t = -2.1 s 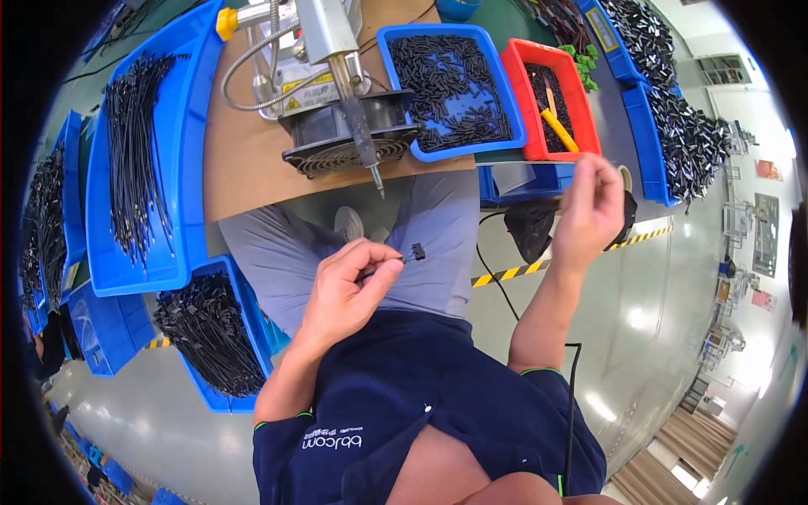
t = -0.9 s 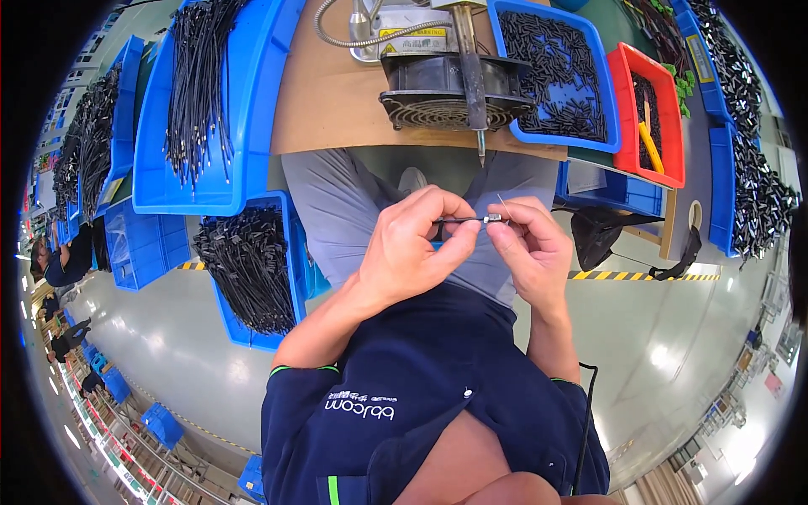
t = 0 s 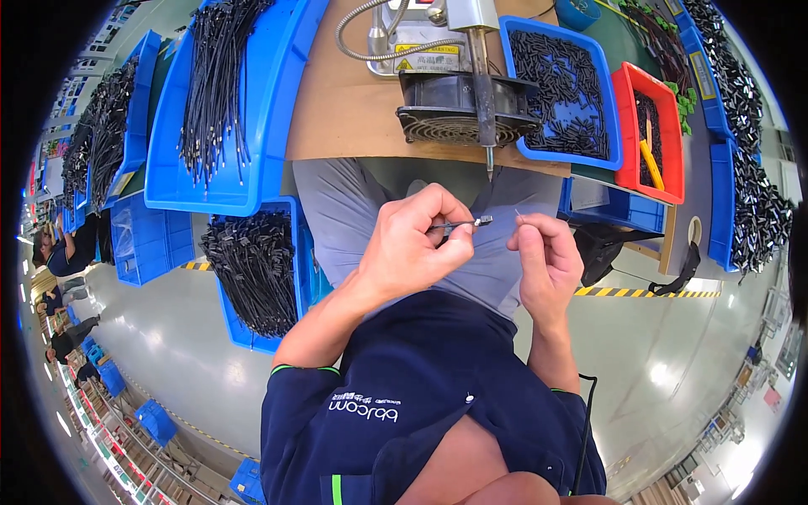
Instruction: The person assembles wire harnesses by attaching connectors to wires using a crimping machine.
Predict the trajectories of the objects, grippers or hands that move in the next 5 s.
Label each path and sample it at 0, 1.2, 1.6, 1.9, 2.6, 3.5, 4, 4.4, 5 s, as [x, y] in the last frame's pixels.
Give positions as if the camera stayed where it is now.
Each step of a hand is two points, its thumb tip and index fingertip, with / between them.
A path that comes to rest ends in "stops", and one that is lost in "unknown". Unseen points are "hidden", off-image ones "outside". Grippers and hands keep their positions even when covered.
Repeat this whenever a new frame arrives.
black cable with connector: [454, 225] [460, 185] [459, 180] [459, 179] [460, 185] [320, 232] hidden hidden hidden
short piece of solder wire: [518, 213] hidden [492, 188] [491, 185] [491, 193] [570, 118] hidden hidden hidden
left hand: [462, 233]/[452, 225] [469, 194]/[460, 185] [466, 188]/[457, 179] [466, 188]/[456, 179] [464, 192]/[456, 185] [328, 233]/[322, 233] [210, 260]/[203, 256] [170, 163]/[166, 155] [302, 34]/[292, 36]

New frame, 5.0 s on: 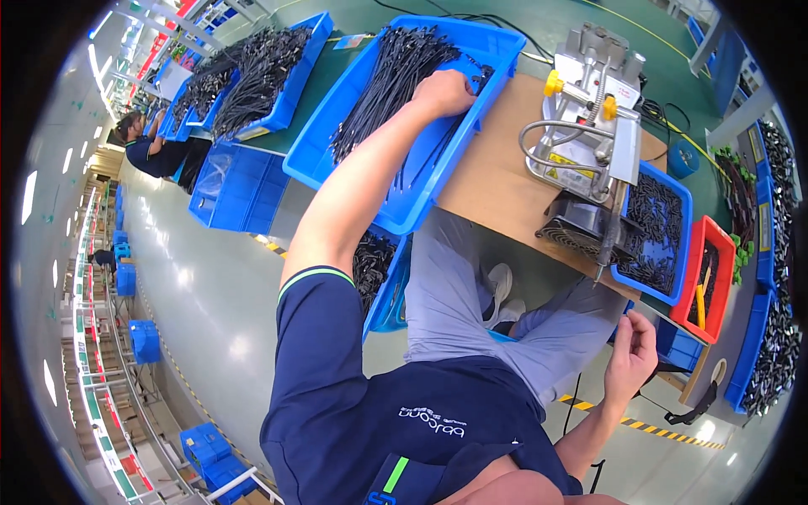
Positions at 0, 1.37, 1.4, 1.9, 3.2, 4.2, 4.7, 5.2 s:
black cable with connector: [462, 111] [544, 342] [545, 342] [552, 339] [559, 337] [554, 321] [548, 323] [546, 314]
left hand: [470, 101]/[458, 97] [532, 340]/[535, 340] [534, 340]/[537, 340] [539, 337]/[541, 339] [550, 340]/[547, 338] [556, 329]/[560, 317] [551, 331]/[548, 323] [549, 322]/[546, 315]
right hand: [622, 321]/[625, 315] [565, 344]/[569, 330] [565, 345]/[569, 331] [572, 348]/[577, 332] [696, 338]/[702, 335] [567, 340]/[573, 328] [563, 339]/[569, 326] [585, 335]/[589, 327]

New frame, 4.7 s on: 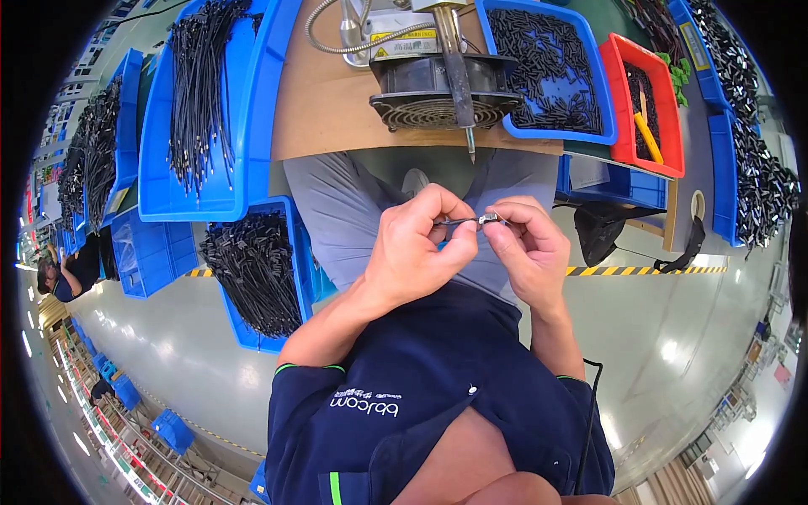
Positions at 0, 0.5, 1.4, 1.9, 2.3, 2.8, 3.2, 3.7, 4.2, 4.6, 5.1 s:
black cable with connector: [457, 221] [446, 213] [448, 199] [446, 172] [445, 163] [445, 165] [446, 164] [446, 184] [459, 202] [427, 216] [264, 250]
short piece of solder wire: [501, 218] [513, 198] [478, 202] [480, 176] [479, 169] [478, 168] [478, 172] [483, 197] hidden hidden hidden
left hand: [464, 230]/[455, 222] [455, 221]/[447, 213] [452, 206]/[443, 197] [455, 181]/[443, 170] [455, 173]/[442, 162] [456, 173]/[442, 162] [454, 175]/[443, 164] [451, 195]/[443, 188] [465, 212]/[454, 212] [424, 227]/[414, 223] [275, 242]/[269, 242]
right hand: [486, 232]/[487, 213] [510, 217]/[511, 206] [475, 211]/[488, 207] [479, 187]/[494, 185] [479, 180]/[494, 177] [477, 180]/[490, 175] [476, 184]/[489, 179] [488, 206]/[498, 200] [493, 212]/[495, 196] [575, 121]/[576, 113] [584, 79]/[590, 86]

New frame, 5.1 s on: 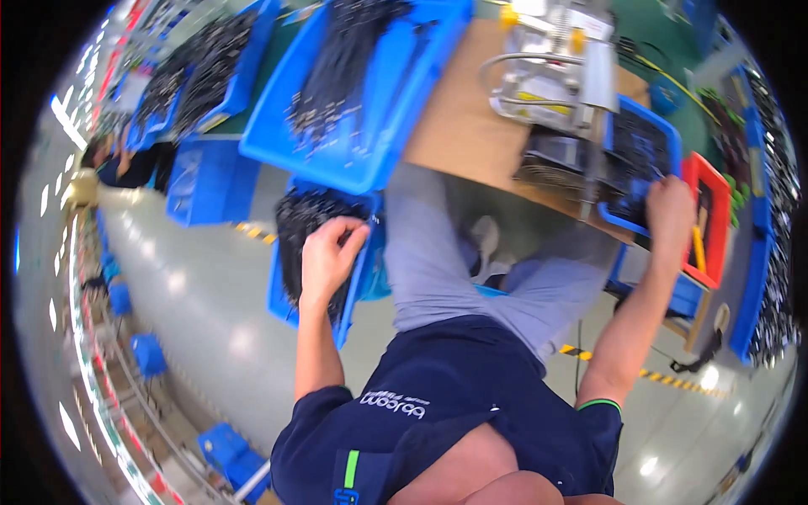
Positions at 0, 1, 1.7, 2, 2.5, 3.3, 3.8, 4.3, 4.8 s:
black cable with connector: hidden hidden [380, 60] [483, 176] [533, 289] [527, 289] [542, 288] [549, 288] [545, 274]
left hand: [360, 235]/[353, 233] [361, 74]/[358, 71] [400, 18]/[396, 25] [456, 182]/[451, 180] [522, 298]/[518, 296] [527, 295]/[521, 294] [536, 296]/[534, 292] [542, 291]/[538, 291] [543, 281]/[545, 267]
right hand: [655, 182]/[657, 189] [673, 203]/[675, 200] [611, 273]/[612, 269] [590, 291]/[597, 283] [566, 289]/[568, 275] [545, 298]/[552, 279] [613, 289]/[618, 283] [587, 305]/[601, 277] [554, 291]/[560, 276]

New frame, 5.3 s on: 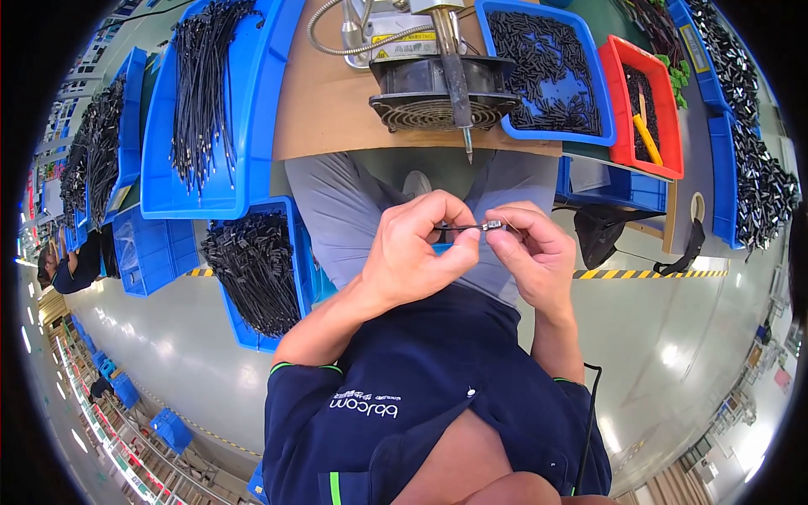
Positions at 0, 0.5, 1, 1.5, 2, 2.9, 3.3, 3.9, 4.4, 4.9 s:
black cable with connector: [460, 227] [453, 227] [443, 217] [448, 207] [447, 182] [444, 164] [444, 163] [446, 172] [442, 201] [452, 206]
short piece of solder wire: [513, 229] [510, 218] [484, 222] [477, 211] [478, 185] [473, 170] [473, 169] [473, 180] hidden hidden
left hand: [465, 237]/[456, 227] [463, 235]/[454, 225] [451, 224]/[442, 214] [448, 215]/[441, 206] [446, 190]/[438, 182] [450, 175]/[436, 163] [450, 175]/[437, 164] [451, 182]/[438, 171] [451, 210]/[447, 206] [444, 216]/[437, 210]
right hand: [486, 238]/[485, 216] [488, 232]/[487, 208] [487, 230]/[497, 223] [478, 223]/[486, 220] [480, 200]/[487, 196] [478, 186]/[484, 181] [477, 185]/[484, 180] [477, 195]/[485, 191] [492, 206]/[488, 187] [495, 203]/[498, 195]

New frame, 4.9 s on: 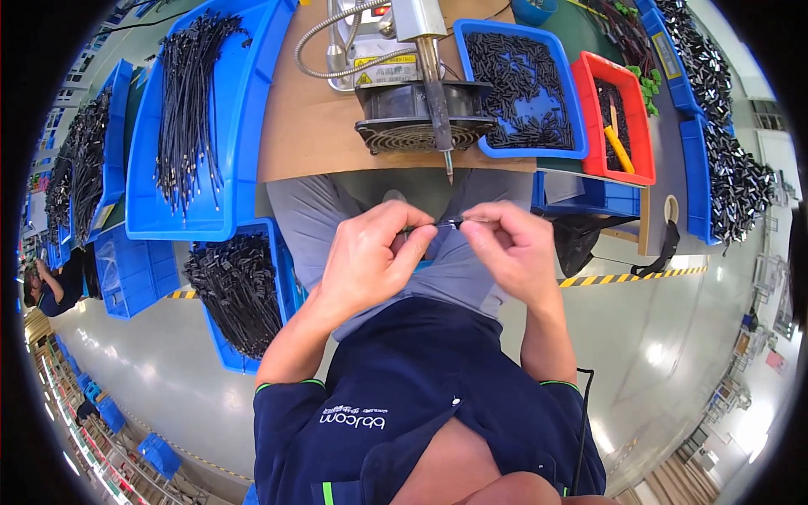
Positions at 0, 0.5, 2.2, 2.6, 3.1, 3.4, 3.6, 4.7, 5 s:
black cable with connector: [432, 225] [317, 254] hidden hidden hidden hidden hidden hidden hidden
black cable with connector: hidden hidden [247, 75] [192, 105] [300, 187] [397, 259] [416, 257] [441, 249] [430, 250]
left hand: [425, 235]/[418, 229] [319, 258]/[313, 252] [252, 43]/[240, 53] [196, 39]/[197, 46] [177, 209]/[196, 142] [381, 266]/[386, 258] [401, 263]/[403, 262] [436, 256]/[432, 251] [425, 255]/[425, 251]
right hand: [473, 220]/[476, 212] [565, 109]/[567, 113] [536, 215]/[533, 203] [502, 211]/[498, 197] [492, 239]/[489, 228] [448, 250]/[445, 230] [451, 247]/[445, 228] [564, 213]/[566, 207] [640, 183]/[645, 171]

